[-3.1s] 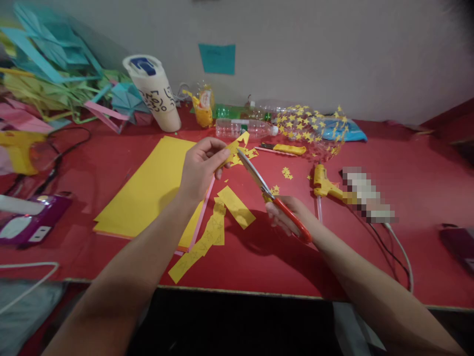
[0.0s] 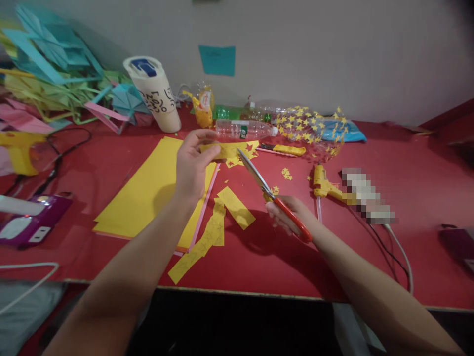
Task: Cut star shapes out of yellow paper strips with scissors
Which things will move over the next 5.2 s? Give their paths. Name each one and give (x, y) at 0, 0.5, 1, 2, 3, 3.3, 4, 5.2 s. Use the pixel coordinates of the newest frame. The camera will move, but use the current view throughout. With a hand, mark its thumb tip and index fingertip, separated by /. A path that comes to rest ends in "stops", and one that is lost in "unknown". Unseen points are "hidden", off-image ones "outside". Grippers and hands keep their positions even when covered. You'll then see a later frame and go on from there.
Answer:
yellow paper strip with star outlines: (227, 150) (232, 158) (233, 163) (233, 167) (242, 156) (231, 151) (216, 147) (215, 147)
left hand: (222, 146)/(217, 138) (234, 155)/(230, 157) (237, 159)/(233, 164) (237, 158)/(231, 164) (265, 186)/(253, 193) (236, 152)/(242, 169) (231, 155)/(232, 168) (230, 159)/(234, 165)

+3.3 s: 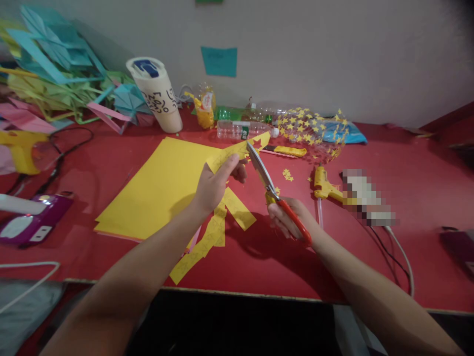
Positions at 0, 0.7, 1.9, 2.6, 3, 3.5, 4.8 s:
scissors with red and yellow handles: (276, 195) (271, 199) stops
yellow paper strip with star outlines: (233, 152) (218, 148) (217, 148) (214, 148) (213, 148) (214, 148) (221, 154)
left hand: (238, 153)/(244, 170) (233, 156)/(233, 169) (232, 159)/(236, 166) (228, 163)/(230, 169) (228, 165)/(228, 169) (227, 166)/(226, 172) (238, 159)/(240, 166)
right hand: (260, 206)/(278, 218) (257, 211)/(274, 221) (257, 212)/(274, 222) (257, 217)/(276, 223) (257, 218)/(276, 224) (255, 218)/(276, 224) (258, 213)/(271, 223)

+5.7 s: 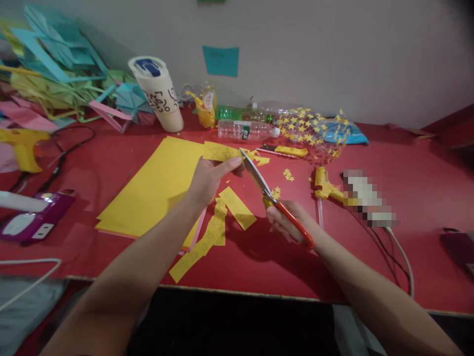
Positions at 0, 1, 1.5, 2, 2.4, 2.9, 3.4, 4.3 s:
yellow paper strip with star outlines: (223, 152) (242, 138) (243, 139) (232, 136) (237, 139) (245, 137) (248, 139) (248, 143)
left hand: (239, 158)/(240, 163) (232, 152)/(230, 157) (231, 153)/(230, 157) (230, 151)/(225, 158) (230, 155)/(223, 161) (233, 156)/(232, 161) stops

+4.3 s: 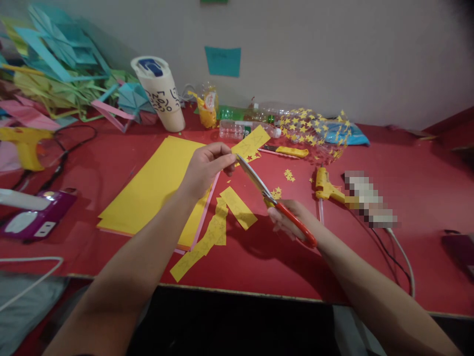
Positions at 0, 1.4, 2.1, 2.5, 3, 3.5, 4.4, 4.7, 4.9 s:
yellow paper strip with star outlines: (250, 143) (243, 138) (240, 138) (240, 138) (243, 138) (245, 140) (257, 146) (255, 157) (257, 159)

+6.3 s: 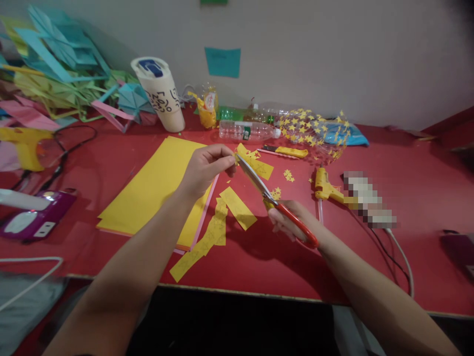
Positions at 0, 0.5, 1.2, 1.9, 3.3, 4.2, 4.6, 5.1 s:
scissors with red and yellow handles: (273, 201) (273, 201) (271, 200) (271, 201) (304, 176) (281, 186) (298, 175) (287, 183)
yellow paper strip with star outlines: (256, 165) (257, 165) (257, 158) (260, 153) (266, 190) (260, 177) (270, 187) (263, 192)
left hand: (234, 160)/(233, 166) (234, 160)/(233, 165) (236, 160)/(234, 163) (240, 162)/(235, 163) (262, 189)/(256, 192) (252, 181)/(245, 181) (257, 189)/(248, 189) (272, 205)/(261, 211)
right hand: (257, 213)/(275, 222) (257, 214)/(278, 221) (258, 213)/(276, 222) (259, 211)/(272, 224) (277, 191)/(282, 196) (275, 196)/(288, 200) (279, 189)/(290, 198) (274, 198)/(278, 200)

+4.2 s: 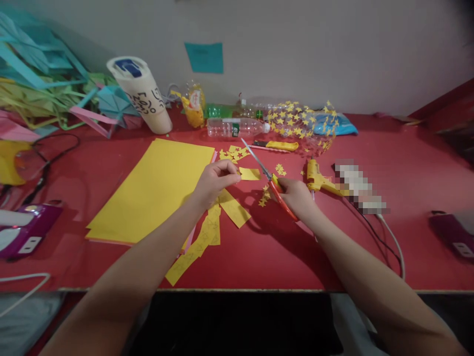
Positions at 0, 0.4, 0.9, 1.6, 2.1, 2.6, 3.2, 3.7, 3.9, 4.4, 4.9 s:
scissors with red and yellow handles: (272, 181) (286, 170) (276, 178) (269, 185) (266, 190) (264, 195) stops
yellow paper strip with star outlines: (249, 174) (259, 183) (253, 189) (228, 164) (218, 156) (221, 159) stops
left hand: (242, 178)/(234, 179) (247, 186)/(237, 187) (262, 201)/(253, 208) (232, 164)/(233, 172) (219, 154)/(225, 156) (229, 160)/(229, 172) stops
right hand: (268, 192)/(280, 195) (269, 185)/(280, 193) (264, 194)/(270, 196) (255, 199)/(269, 205) (252, 204)/(268, 209) (253, 207)/(269, 214) stops

